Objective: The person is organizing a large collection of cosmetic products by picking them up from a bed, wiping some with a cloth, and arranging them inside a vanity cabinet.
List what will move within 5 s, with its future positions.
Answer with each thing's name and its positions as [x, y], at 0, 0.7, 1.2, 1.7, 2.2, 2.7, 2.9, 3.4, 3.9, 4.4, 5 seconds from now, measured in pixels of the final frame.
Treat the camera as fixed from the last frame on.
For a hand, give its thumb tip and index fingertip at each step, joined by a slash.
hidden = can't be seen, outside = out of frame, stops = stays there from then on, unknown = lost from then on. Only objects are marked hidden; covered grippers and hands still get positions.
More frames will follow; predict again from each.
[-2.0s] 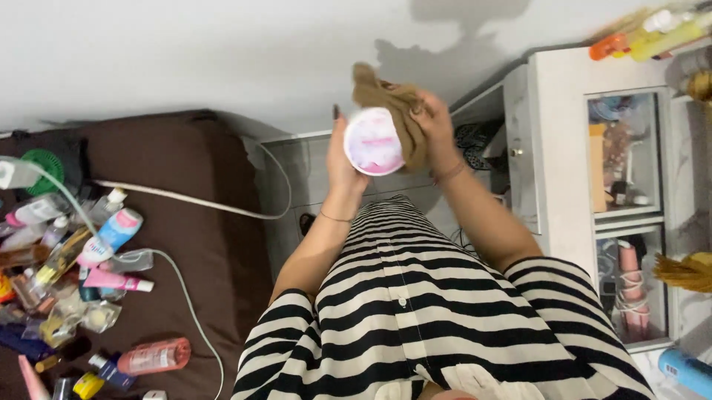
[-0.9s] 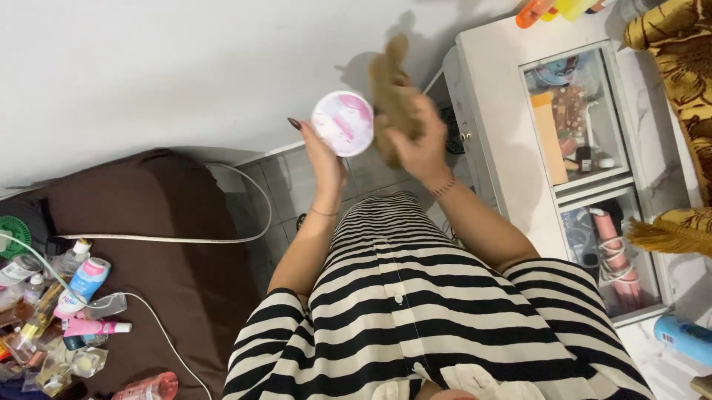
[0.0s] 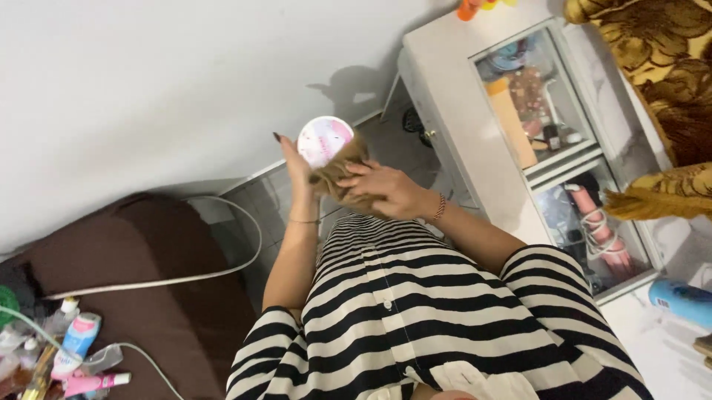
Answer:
white and pink round tub: [326, 143] [434, 88] [446, 6] [444, 10] [434, 24] stops
brown cloth: [346, 178] [424, 152] [431, 75] [439, 81] [428, 105] [317, 171] [272, 205] [144, 343] outside outside outside
left hand: [284, 128]/[313, 122] [408, 58]/[404, 70] [426, 30]/[419, 31] [417, 36]/[412, 28] [410, 51]/[403, 50] [298, 170]/[282, 155] [241, 206]/[227, 201] [113, 374]/[114, 373] outside outside outside
right hand: [369, 198]/[349, 191] [435, 106]/[438, 112] [434, 2]/[441, 41] [437, 18]/[442, 54] [457, 39]/[431, 72] [304, 125]/[294, 128] [251, 186]/[238, 165] [137, 345]/[102, 336] outside outside outside

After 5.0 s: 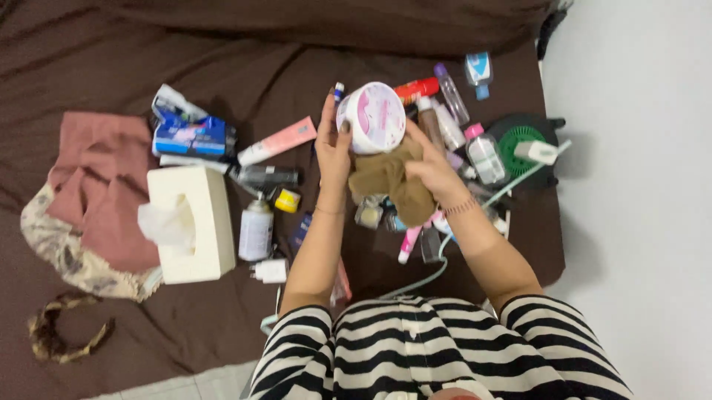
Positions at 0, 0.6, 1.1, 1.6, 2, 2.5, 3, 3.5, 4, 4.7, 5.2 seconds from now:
white and pink round tub: [373, 118] [456, 284] outside outside outside outside outside outside outside outside outside
brown cloth: [393, 181] [438, 303] outside outside outside outside outside outside outside outside outside
left hand: [351, 124]/[339, 101] [419, 254]/[448, 250] [525, 381]/[543, 374] outside outside outside outside outside outside outside outside
right hand: [399, 177]/[395, 115] [433, 353]/[440, 340] outside outside outside outside outside outside outside outside outside

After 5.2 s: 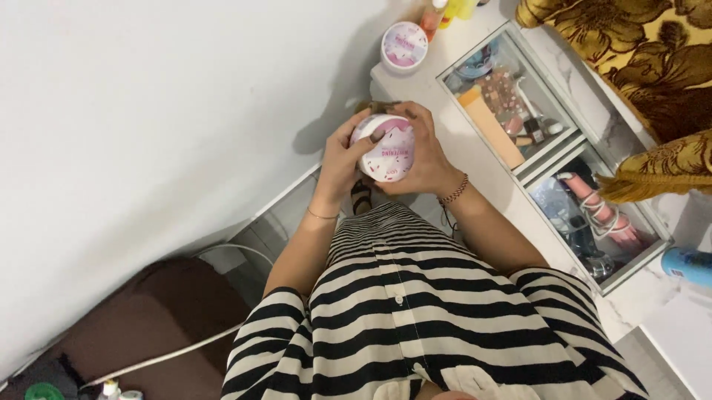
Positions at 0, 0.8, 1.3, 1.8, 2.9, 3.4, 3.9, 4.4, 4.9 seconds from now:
white and pink round tub: [384, 148] [412, 34] [397, 37] [400, 35] [391, 60] stops
brown cloth: [376, 109] [357, 152] [348, 143] [351, 146] [311, 237] outside outside outside outside
left hand: [380, 134]/[370, 106] [355, 112]/[354, 124] [358, 108]/[357, 110] [358, 111]/[359, 113] [249, 271]/[245, 267] outside outside outside outside
right hand: [375, 179]/[406, 104] [391, 56]/[447, 3] [377, 57]/[415, 16] [381, 63]/[422, 27] [299, 241]/[289, 226] outside/[144, 398] outside outside outside

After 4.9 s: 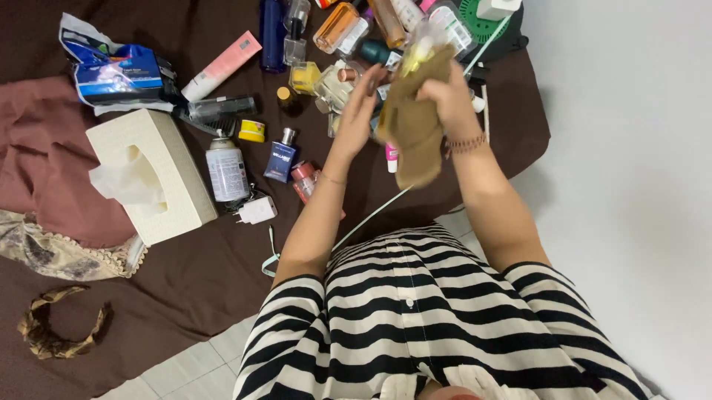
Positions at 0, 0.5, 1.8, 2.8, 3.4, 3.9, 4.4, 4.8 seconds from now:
brown cloth: [415, 122] [417, 218] [381, 186] [533, 210] [566, 384] outside outside outside
amber pump bottle with gold collar: [416, 58] [371, 125] [363, 120] [467, 243] [609, 321] outside outside outside
left hand: [375, 93]/[378, 68] [356, 105]/[380, 107] [354, 131]/[341, 102] [484, 221]/[487, 199] [635, 317]/[657, 320] outside outside outside
right hand: [414, 94]/[415, 69] [406, 195]/[409, 121] [388, 182]/[406, 153] [519, 219]/[572, 206] [566, 385]/[598, 377] outside outside outside

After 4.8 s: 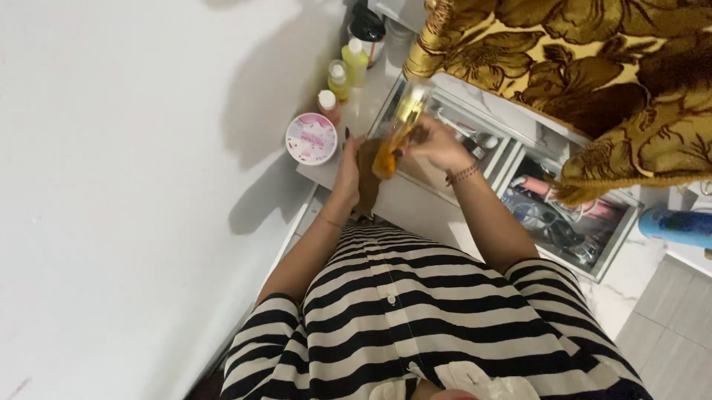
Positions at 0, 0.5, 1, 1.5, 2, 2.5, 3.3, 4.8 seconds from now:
brown cloth: [368, 178] [380, 182] [382, 184] [386, 192] [380, 216] [352, 246] outside outside
amber pump bottle with gold collar: [400, 131] [421, 89] [411, 66] [408, 60] [410, 52] hidden hidden hidden
left hand: [355, 126]/[370, 131] [365, 144]/[380, 151] [367, 150]/[384, 156] [375, 161]/[389, 165] [358, 185]/[379, 187] [319, 228]/[323, 219] outside outside
right hand: [395, 156]/[401, 133] [400, 102]/[423, 72] [391, 81]/[416, 59] [383, 77]/[421, 56] [387, 75]/[427, 49] [342, 236]/[341, 212] outside outside

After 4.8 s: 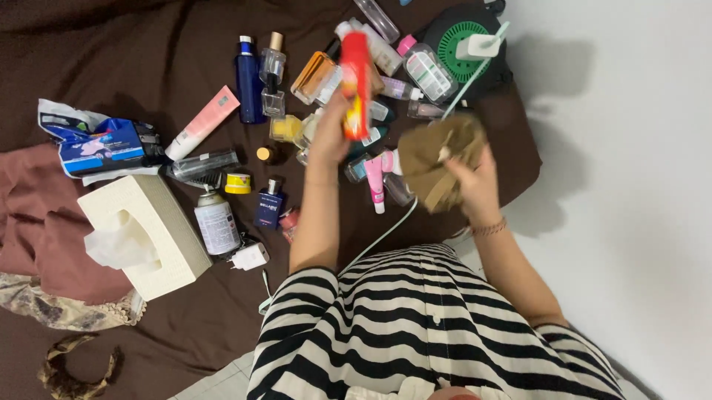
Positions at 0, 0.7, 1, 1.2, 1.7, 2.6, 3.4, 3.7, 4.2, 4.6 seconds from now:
brown cloth: [441, 161] [494, 163] [559, 247] [572, 326] outside outside outside stops
red bottle with red cap: [356, 87] [457, 202] [541, 248] [590, 305] outside outside outside outside outside outside
left hand: [357, 101]/[352, 81] [457, 193]/[460, 173] [533, 264]/[537, 236] [589, 311]/[590, 292] outside outside outside stops
right hand: [445, 156]/[468, 126] [491, 186]/[507, 158] [575, 262]/[572, 238] [571, 332]/[578, 324] outside outside outside outside outside outside

